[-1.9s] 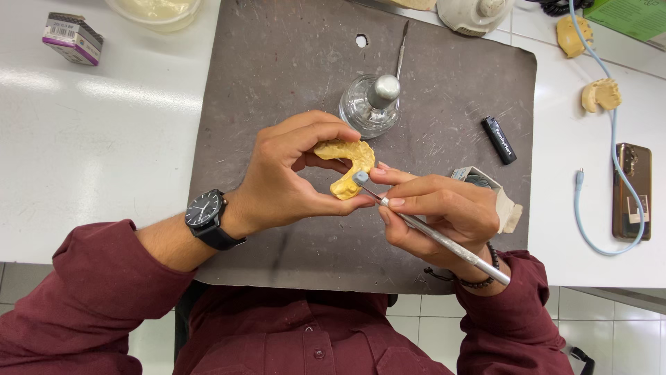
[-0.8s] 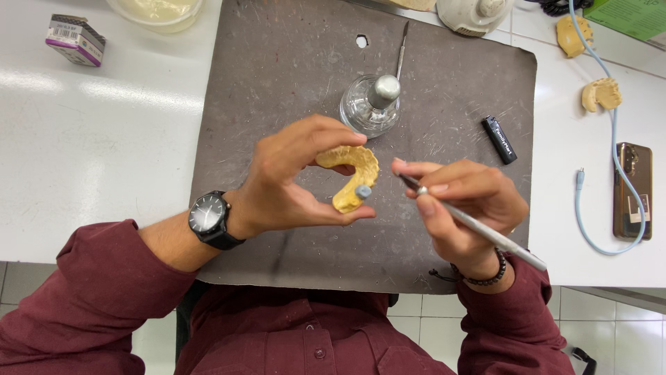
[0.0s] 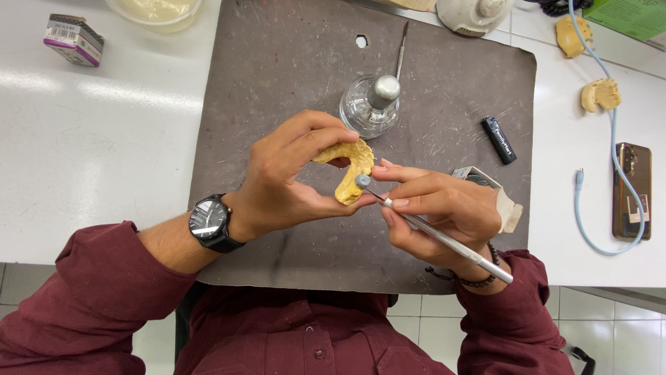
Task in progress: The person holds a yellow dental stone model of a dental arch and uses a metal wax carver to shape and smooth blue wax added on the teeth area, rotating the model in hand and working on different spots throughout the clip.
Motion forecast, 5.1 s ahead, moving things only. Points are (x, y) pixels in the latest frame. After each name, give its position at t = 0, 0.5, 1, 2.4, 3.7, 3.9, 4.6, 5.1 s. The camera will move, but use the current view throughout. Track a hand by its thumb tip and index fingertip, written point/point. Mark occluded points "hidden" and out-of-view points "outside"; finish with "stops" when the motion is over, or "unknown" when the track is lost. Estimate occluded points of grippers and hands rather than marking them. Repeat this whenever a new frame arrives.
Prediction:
yellow dental arch model with blue wax: (355, 167) (355, 167) (353, 167) (348, 161) (355, 172) (354, 171) (350, 179) (348, 194)
metal scalpel-style wax carver: (439, 235) (433, 238) (430, 235) (468, 213) (434, 243) (433, 241) (442, 232) (469, 202)
left hand: (368, 196)/(356, 134) (369, 195)/(355, 135) (368, 197)/(355, 136) (361, 188)/(347, 125) (367, 207)/(364, 142) (365, 207)/(363, 142) (364, 222)/(360, 153) (349, 203)/(394, 157)
right hand: (383, 204)/(400, 201) (378, 205)/(392, 199) (376, 205)/(388, 200) (422, 185)/(437, 178) (380, 211)/(393, 206) (379, 211)/(390, 205) (388, 217)/(398, 210) (421, 175)/(427, 172)

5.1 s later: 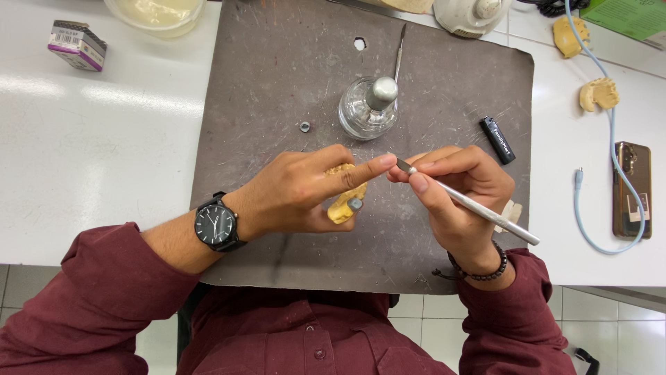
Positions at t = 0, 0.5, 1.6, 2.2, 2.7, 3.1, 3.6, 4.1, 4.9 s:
yellow dental arch model with blue wax: (348, 195) (333, 173) (337, 198) (348, 166) (348, 175) (349, 181) (349, 184) (348, 187) (352, 191)
metal scalpel-style wax carver: (467, 202) (462, 210) (426, 239) (446, 211) (439, 227) (440, 229) (440, 231) (441, 229) (474, 199)
left hand: (349, 203)/(392, 158) (350, 203)/(356, 169) (354, 217)/(362, 194) (369, 198)/(358, 133) (370, 208)/(359, 156) (375, 220)/(360, 163) (374, 223)/(360, 165) (370, 228)/(359, 171) (367, 208)/(371, 141)
right hand: (420, 176)/(426, 172) (412, 191)/(425, 182) (370, 223)/(382, 214) (400, 187)/(411, 180) (381, 207)/(394, 200) (383, 211)/(396, 205) (383, 215)/(395, 207) (381, 217)/(389, 208) (427, 177)/(435, 180)

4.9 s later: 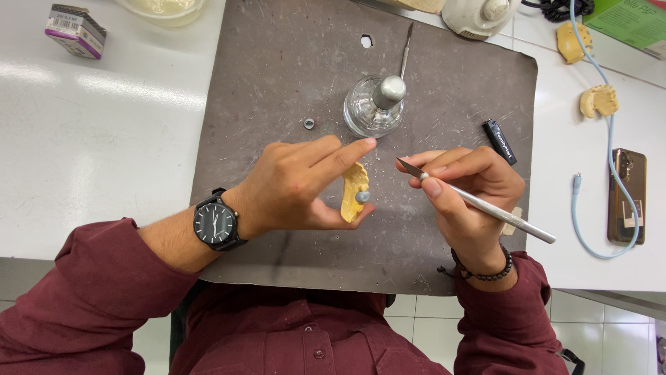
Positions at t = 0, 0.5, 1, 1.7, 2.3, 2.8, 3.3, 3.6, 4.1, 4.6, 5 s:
yellow dental arch model with blue wax: (355, 190) (350, 177) (338, 167) (346, 146) (354, 162) (356, 173) (356, 170) (356, 170) (357, 165) stops
metal scalpel-style wax carver: (477, 201) (452, 204) (450, 201) (445, 203) (442, 212) (422, 235) (427, 228) (428, 227) (431, 222) (428, 223) (425, 223)
left hand: (368, 207)/(376, 140) (365, 178)/(363, 139) (375, 198)/(351, 138) (347, 156)/(347, 117) (356, 175)/(340, 157) (357, 189)/(339, 168) (358, 185)/(343, 162) (359, 186)/(344, 163) (355, 173)/(352, 155) stops
right hand: (430, 178)/(438, 181) (405, 184)/(414, 176) (403, 179)/(415, 169) (403, 181)/(414, 170) (396, 183)/(409, 175) (382, 202)/(399, 195) (387, 197)/(398, 192) (386, 194)/(397, 188) (389, 184)/(402, 179) (385, 188)/(397, 181) (384, 189)/(396, 182)

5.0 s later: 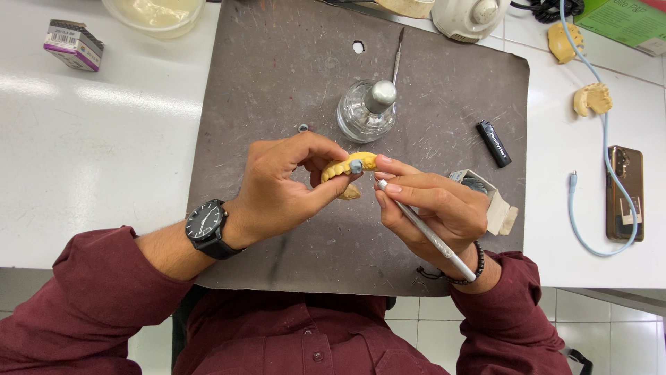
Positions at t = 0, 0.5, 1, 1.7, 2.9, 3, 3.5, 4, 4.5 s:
yellow dental arch model with blue wax: (349, 168) (347, 167) (344, 167) (346, 170) (347, 179) (347, 179) (346, 176) (348, 177) (352, 182)
metal scalpel-style wax carver: (420, 225) (419, 224) (412, 226) (427, 232) (414, 243) (414, 243) (410, 243) (416, 243) (442, 242)
left hand: (352, 176)/(344, 159) (350, 177)/(342, 158) (345, 177)/(338, 160) (341, 177)/(334, 160) (347, 193)/(331, 177) (347, 193)/(331, 177) (346, 190)/(331, 175) (346, 191)/(331, 177) (346, 188)/(343, 164)
right hand: (380, 191)/(391, 184) (377, 189)/(387, 183) (374, 187)/(385, 183) (388, 196)/(405, 188) (371, 209)/(384, 205) (371, 210)/(384, 206) (369, 205)/(383, 200) (373, 210)/(388, 203) (409, 204)/(430, 198)

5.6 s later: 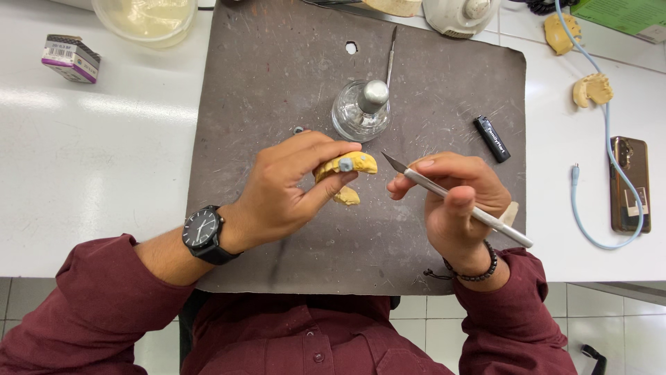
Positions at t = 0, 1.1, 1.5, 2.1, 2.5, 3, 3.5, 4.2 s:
yellow dental arch model with blue wax: (346, 171) (348, 170) (347, 171) (347, 174) (346, 173) (346, 173) (344, 173) (315, 190)
metal scalpel-style wax carver: (457, 199) (431, 221) (425, 225) (421, 230) (421, 230) (419, 230) (415, 233) (450, 216)
left hand: (348, 179)/(357, 145) (353, 196)/(336, 151) (354, 196)/(336, 150) (353, 199)/(331, 154) (352, 200)/(330, 156) (353, 199)/(329, 155) (351, 198)/(327, 157) (299, 162)/(360, 186)
right hand: (457, 193)/(427, 170) (380, 197)/(395, 194) (373, 200)/(384, 195) (374, 199)/(387, 198) (374, 201)/(387, 199) (372, 203)/(384, 199) (367, 205)/(381, 201) (410, 186)/(428, 181)

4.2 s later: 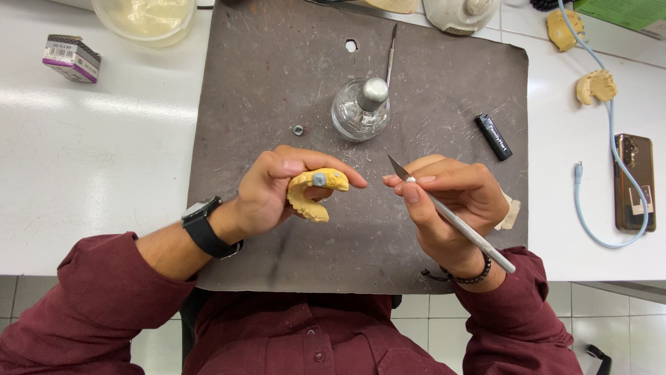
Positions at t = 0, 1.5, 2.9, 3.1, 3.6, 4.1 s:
yellow dental arch model with blue wax: (315, 189) (349, 162) (343, 166) (343, 165) (345, 161) (321, 160)
metal scalpel-style wax carver: (451, 215) (434, 222) (420, 229) (419, 228) (446, 216) (413, 181)
left hand: (298, 161)/(360, 184) (352, 193)/(335, 148) (349, 191)/(331, 161) (349, 191)/(331, 161) (351, 191)/(335, 148) (334, 179)/(340, 109)
right hand: (410, 184)/(428, 179) (390, 196)/(401, 185) (369, 202)/(384, 197) (368, 202)/(381, 198) (401, 186)/(415, 178) (415, 153)/(401, 140)

